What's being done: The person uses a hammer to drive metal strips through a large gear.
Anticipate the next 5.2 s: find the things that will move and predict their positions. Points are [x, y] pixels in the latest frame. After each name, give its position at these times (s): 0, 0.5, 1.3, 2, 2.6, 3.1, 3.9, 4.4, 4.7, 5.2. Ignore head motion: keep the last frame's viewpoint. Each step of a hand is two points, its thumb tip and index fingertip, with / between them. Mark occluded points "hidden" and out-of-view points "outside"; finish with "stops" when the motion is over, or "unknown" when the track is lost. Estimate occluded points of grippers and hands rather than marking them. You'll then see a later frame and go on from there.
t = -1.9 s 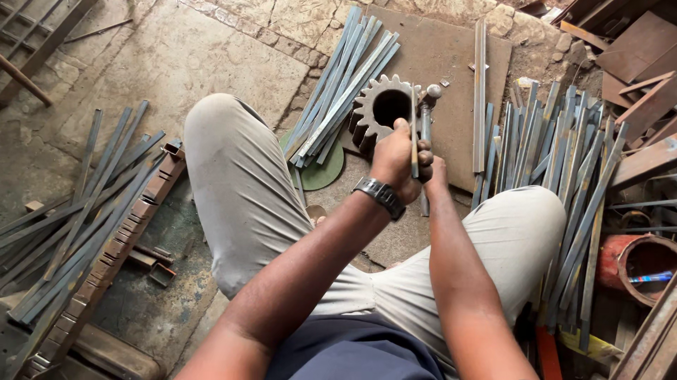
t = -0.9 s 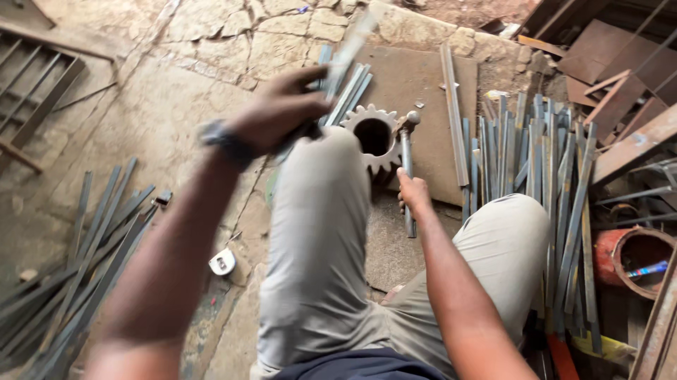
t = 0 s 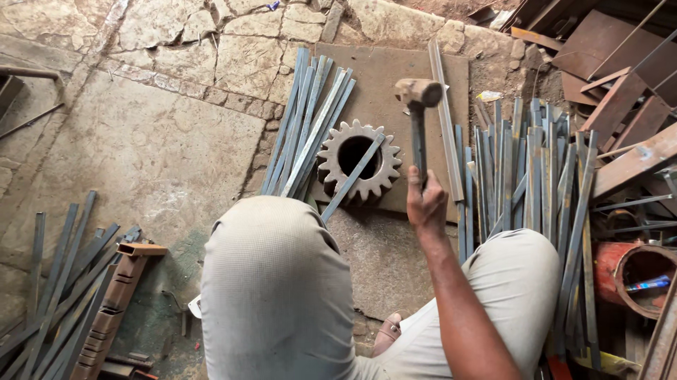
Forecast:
hammer with metal handle: [418, 137] [404, 142] [401, 168] [399, 174] [400, 176] [391, 156] [419, 205] [403, 238] stops
flat blue-grey metal strip: [336, 201] [337, 192] [339, 169] [337, 184] [335, 194] [341, 189] hidden hidden hidden hidden
left hand: [275, 264]/[270, 252] [276, 262]/[271, 250] [295, 204]/[290, 188] [296, 204]/[289, 215] [286, 268]/[274, 271] [280, 269]/[265, 266] [284, 266]/[262, 253] [291, 251]/[265, 231] [295, 243]/[268, 219] [335, 223]/[317, 191]
right hand: [416, 170]/[414, 187] [401, 164]/[400, 183] [402, 182]/[409, 196] [397, 191]/[405, 205] [395, 187]/[391, 206] [390, 163]/[395, 184] [411, 223]/[416, 226] [467, 215]/[496, 218] [484, 244]/[515, 249] [544, 334]/[564, 324]

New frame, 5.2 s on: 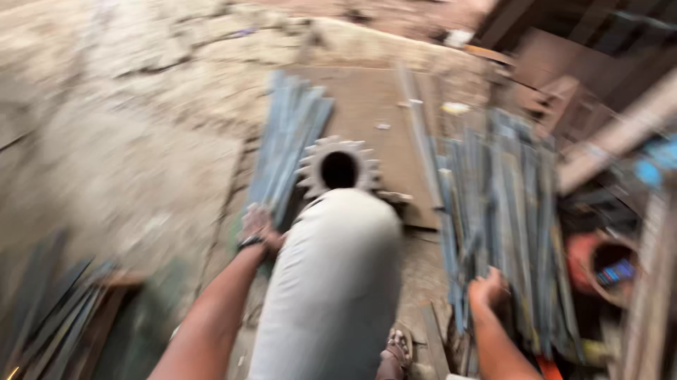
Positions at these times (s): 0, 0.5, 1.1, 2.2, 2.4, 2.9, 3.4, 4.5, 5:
hammer with metal handle: [396, 203] [396, 203] [396, 203] [396, 203] [396, 203] [344, 215] [328, 91] [326, 128] [325, 136]
large steel gear: [338, 170] [338, 170] [267, 202] [244, 89] stops
flat blue-grey metal strip: hidden [437, 193] [308, 149] [296, 126] [287, 123] [282, 155] [277, 166] [270, 89] [271, 80]
left hand: [278, 236]/[251, 211] [284, 258]/[255, 230] [275, 249]/[257, 203] [278, 168]/[295, 180] [286, 182]/[296, 190] [268, 226]/[276, 240] [263, 240]/[274, 253] [267, 106]/[286, 107] [268, 98]/[287, 104]
right hand: [480, 269]/[491, 255] [435, 231]/[439, 239] [287, 225]/[320, 217] [290, 143]/[296, 153] [282, 165]/[294, 178] [338, 239]/[340, 242] [326, 119]/[336, 94] [326, 151]/[334, 131] [319, 163]/[332, 147]

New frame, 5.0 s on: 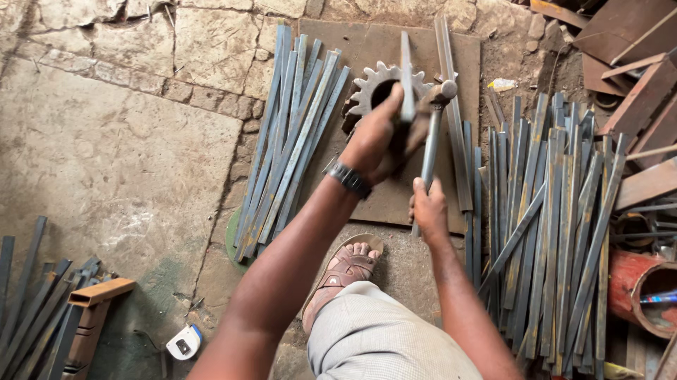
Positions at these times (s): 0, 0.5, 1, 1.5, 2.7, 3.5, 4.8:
hammer with metal handle: [432, 148] [461, 168] [435, 141] [416, 149] [432, 176] [444, 158] [417, 145]
flat blue-grey metal strip: [407, 76] [407, 75] [409, 73] [403, 89] [426, 87] [401, 67] [384, 128]
left hand: [393, 100]/[416, 115] [385, 146]/[376, 156] [381, 151]/[376, 157] [367, 174]/[363, 180] [419, 102]/[436, 125] [377, 137]/[377, 165] [359, 201]/[364, 225]
right hand: [416, 184]/[436, 166] [442, 212]/[432, 222] [430, 183]/[427, 205] [414, 176]/[424, 196] [422, 192]/[421, 216] [430, 200]/[419, 214] [412, 178]/[407, 202]

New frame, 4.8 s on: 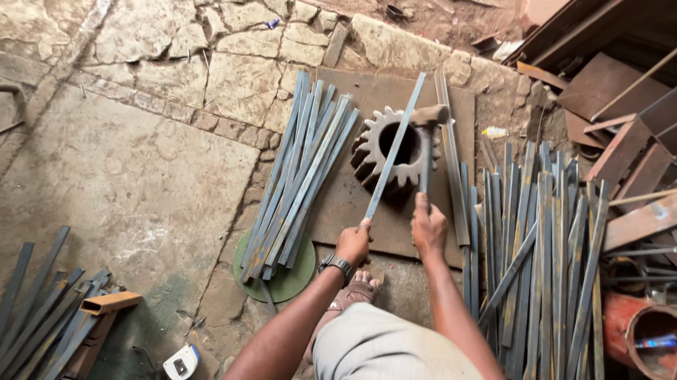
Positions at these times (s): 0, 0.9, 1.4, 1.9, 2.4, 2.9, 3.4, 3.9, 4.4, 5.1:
hammer with metal handle: [426, 164] [442, 177] [440, 160] [440, 144] [436, 180] [436, 181] [433, 183] [432, 184] [434, 180] [425, 154]
flat blue-grey metal strip: [395, 148] [412, 121] [416, 104] [407, 123] [403, 132] [416, 96] [418, 96] [414, 97] [407, 119] [396, 123]
left hand: [368, 216]/[371, 239] [402, 156]/[412, 169] [393, 161]/[383, 178] [380, 188]/[377, 213] [398, 151]/[401, 165] [408, 102]/[422, 116] [410, 94]/[425, 108] [398, 97]/[441, 106] [385, 170]/[393, 182] [376, 179]/[373, 201]
right hand: [419, 195]/[414, 218] [431, 203]/[425, 218] [437, 203]/[431, 214] [432, 182]/[426, 200] [429, 203]/[428, 230] [427, 202]/[423, 227] [424, 205]/[419, 225] [422, 203]/[417, 225] [425, 206]/[421, 223] [424, 184]/[420, 207]

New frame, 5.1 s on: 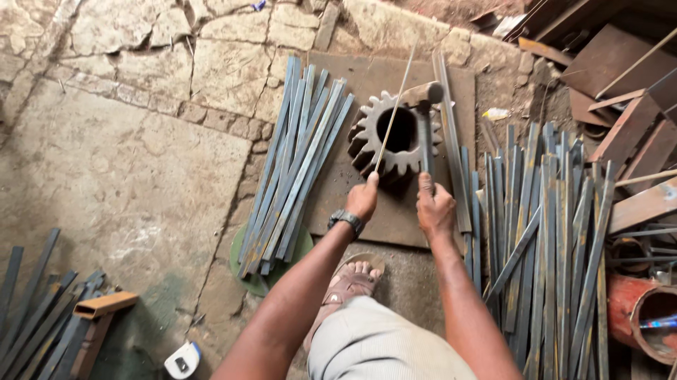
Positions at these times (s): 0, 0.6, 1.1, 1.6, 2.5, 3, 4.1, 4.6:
hammer with metal handle: [425, 145] [437, 177] [439, 177] [439, 178] [458, 162] [438, 177] [436, 174] [434, 169]
flat blue-grey metal strip: [395, 111] [405, 82] [413, 81] [409, 83] [412, 84] [404, 94] [407, 95] [415, 73]
left hand: [375, 171]/[372, 193] [397, 94]/[414, 114] [404, 88]/[423, 118] [394, 94]/[420, 126] [381, 156]/[378, 162] [381, 173]/[373, 185] [399, 139]/[404, 149] [391, 146]/[378, 167]
right hand: [423, 176]/[420, 200] [430, 197]/[429, 223] [432, 197]/[427, 224] [431, 198]/[425, 223] [446, 200]/[439, 211] [436, 201]/[433, 223] [425, 198]/[423, 218] [429, 203]/[422, 221]

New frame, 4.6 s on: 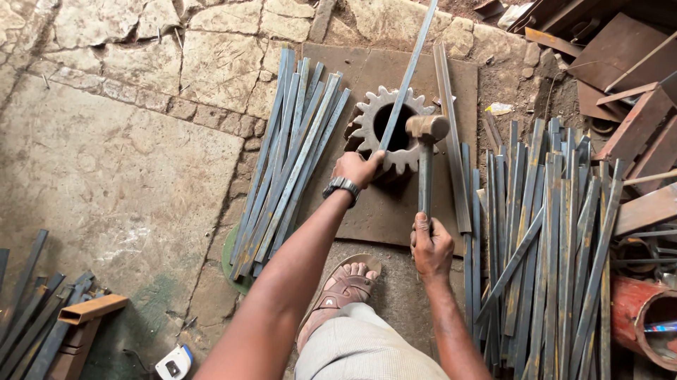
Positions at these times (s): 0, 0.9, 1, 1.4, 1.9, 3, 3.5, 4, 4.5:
hammer with metal handle: [425, 179] [420, 185] [420, 184] [420, 193] [424, 190] [425, 186] [421, 152] [435, 186] [435, 189]
flat blue-grey metal strip: [407, 79] [392, 114] [394, 116] [403, 88] [413, 95] [394, 130] [387, 151] [398, 126] hidden
left hand: [382, 154]/[369, 174] [369, 193]/[373, 208] [381, 172]/[387, 190] [400, 101]/[410, 123] [407, 93]/[419, 116] [393, 143]/[405, 154] [365, 203]/[367, 223] [413, 165]/[408, 159] [325, 83]/[327, 112]
right hand: [419, 214]/[413, 232] [412, 210]/[413, 230] [412, 210]/[410, 234] [412, 210]/[410, 236] [414, 209]/[411, 231] [415, 214]/[412, 234] [420, 184]/[422, 206] [425, 210]/[424, 233] [423, 214]/[424, 238]

